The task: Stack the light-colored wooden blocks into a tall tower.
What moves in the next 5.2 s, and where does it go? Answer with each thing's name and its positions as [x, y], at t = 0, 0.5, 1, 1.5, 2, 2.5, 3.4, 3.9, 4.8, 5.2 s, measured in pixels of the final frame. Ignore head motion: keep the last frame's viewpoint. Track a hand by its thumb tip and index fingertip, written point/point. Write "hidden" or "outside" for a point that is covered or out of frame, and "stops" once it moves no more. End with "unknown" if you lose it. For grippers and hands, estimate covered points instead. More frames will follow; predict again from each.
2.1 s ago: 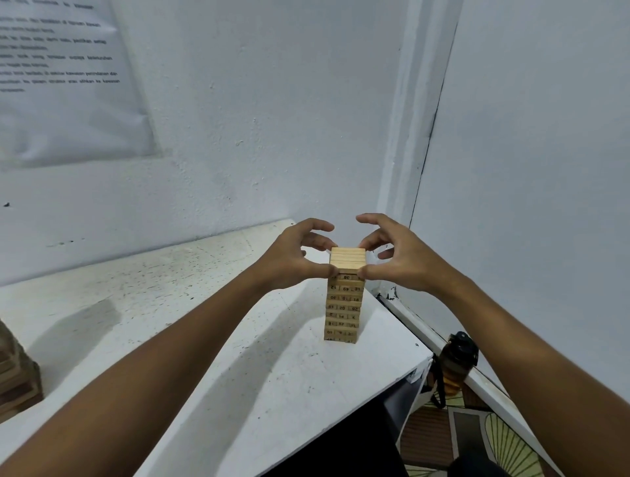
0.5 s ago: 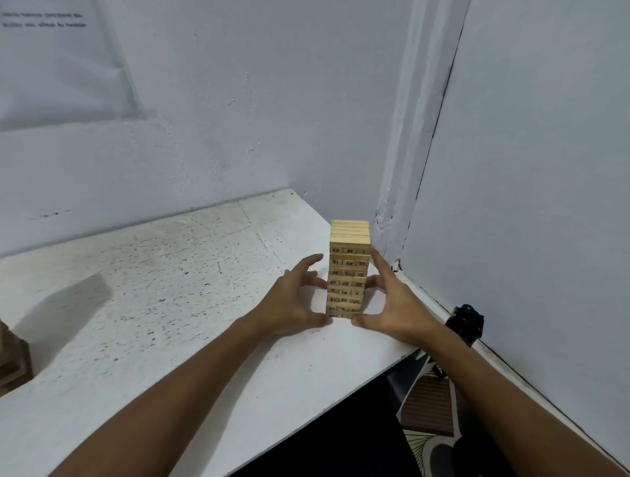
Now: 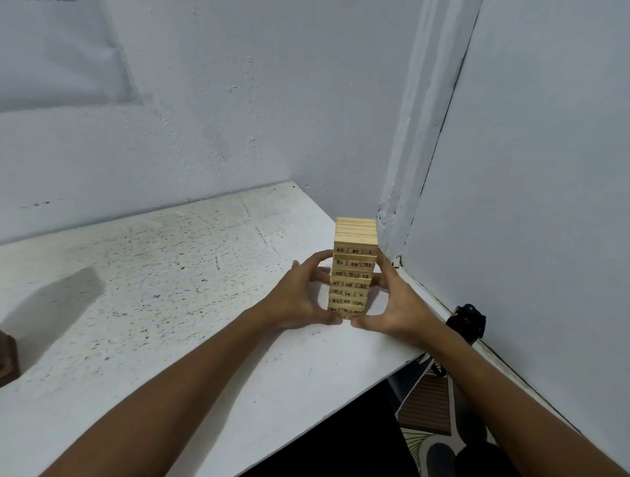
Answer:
small light numbered block tower: [352, 270] [351, 270] [331, 267] [285, 263] [245, 262] [224, 260] [216, 240] [213, 215] [210, 195] [211, 194]
left hand: [342, 322]/[342, 257] [344, 318]/[342, 267] [327, 313]/[321, 263] [286, 309]/[278, 262] [252, 309]/[240, 263] [233, 307]/[220, 262] [225, 286]/[210, 245] [223, 258]/[209, 224] [220, 237]/[205, 206] [219, 236]/[206, 205]
right hand: [348, 321]/[368, 241] [347, 317]/[366, 242] [334, 314]/[342, 244] [290, 311]/[293, 244] [256, 309]/[252, 247] [238, 308]/[228, 247] [228, 285]/[220, 229] [225, 258]/[216, 210] [219, 232]/[216, 191] [220, 232]/[216, 190]

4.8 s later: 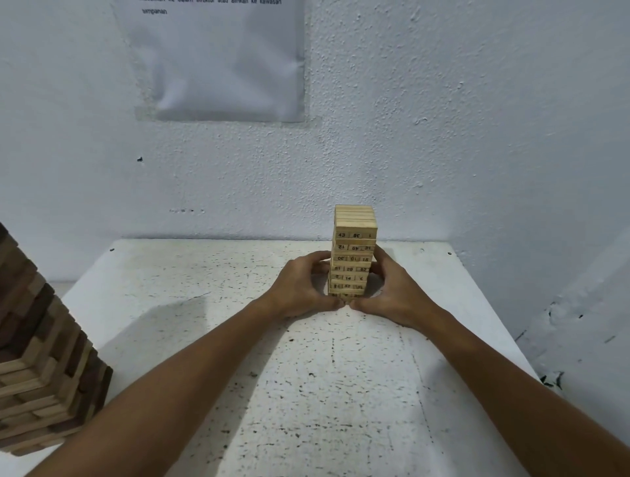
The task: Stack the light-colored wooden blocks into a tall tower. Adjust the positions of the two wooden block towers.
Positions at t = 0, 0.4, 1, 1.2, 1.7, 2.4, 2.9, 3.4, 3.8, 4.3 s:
tall dark brown block tower: [34, 359] [34, 359] [34, 359] [34, 359] [34, 359] [34, 359] [15, 345] stops
left hand: [343, 305]/[337, 255] [343, 302]/[338, 255] [332, 320]/[309, 262] [319, 348]/[299, 289] outside/[218, 458] outside [41, 458]/[34, 345] [31, 468]/[38, 345] [31, 466]/[42, 346] [36, 463]/[42, 343]
right hand: [346, 303]/[355, 243] [347, 302]/[356, 241] [360, 317]/[382, 257] [369, 346]/[389, 294] [257, 468]/[263, 390] [77, 451]/[120, 321] [52, 458]/[98, 299] [46, 454]/[92, 301] [50, 453]/[91, 306] [51, 452]/[89, 312]

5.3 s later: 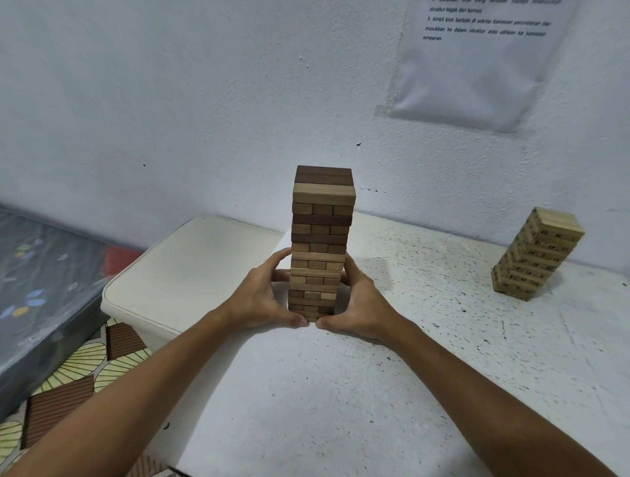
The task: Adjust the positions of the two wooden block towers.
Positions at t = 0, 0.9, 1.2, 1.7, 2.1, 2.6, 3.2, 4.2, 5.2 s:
tall dark brown block tower: [319, 249] [329, 248] [345, 249] [372, 253] [394, 254] [417, 255] [442, 255] [461, 242] [458, 227]
left hand: [306, 321]/[301, 257] [315, 320]/[309, 258] [327, 322]/[325, 260] [352, 323]/[348, 261] [369, 324]/[364, 262] [389, 325]/[386, 262] [410, 324]/[408, 263] [431, 307]/[426, 250] [427, 289]/[426, 239]
right hand: [314, 322]/[328, 246] [323, 323]/[334, 249] [338, 324]/[348, 251] [361, 326]/[372, 256] [380, 328]/[390, 260] [399, 329]/[411, 260] [422, 327]/[436, 263] [439, 311]/[451, 251] [437, 293]/[450, 238]

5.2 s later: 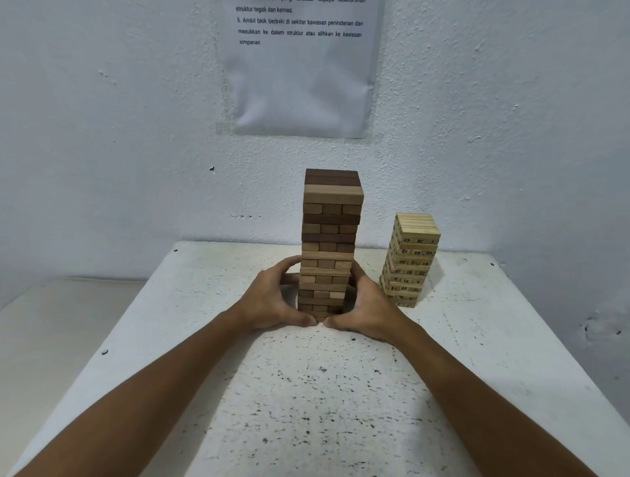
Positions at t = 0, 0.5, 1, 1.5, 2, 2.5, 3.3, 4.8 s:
tall dark brown block tower: [328, 249] [325, 243] [326, 241] [325, 241] [326, 241] [325, 241] [325, 239] [325, 234]
left hand: [314, 323]/[308, 264] [311, 316]/[307, 260] [312, 313]/[307, 257] [315, 313]/[308, 257] [315, 314]/[307, 259] [312, 312]/[285, 262] [322, 315]/[296, 252] [322, 308]/[295, 250]
right hand: [325, 324]/[330, 258] [323, 316]/[327, 253] [321, 312]/[327, 250] [323, 312]/[326, 250] [319, 315]/[337, 250] [323, 312]/[359, 252] [320, 316]/[357, 244] [314, 309]/[353, 242]

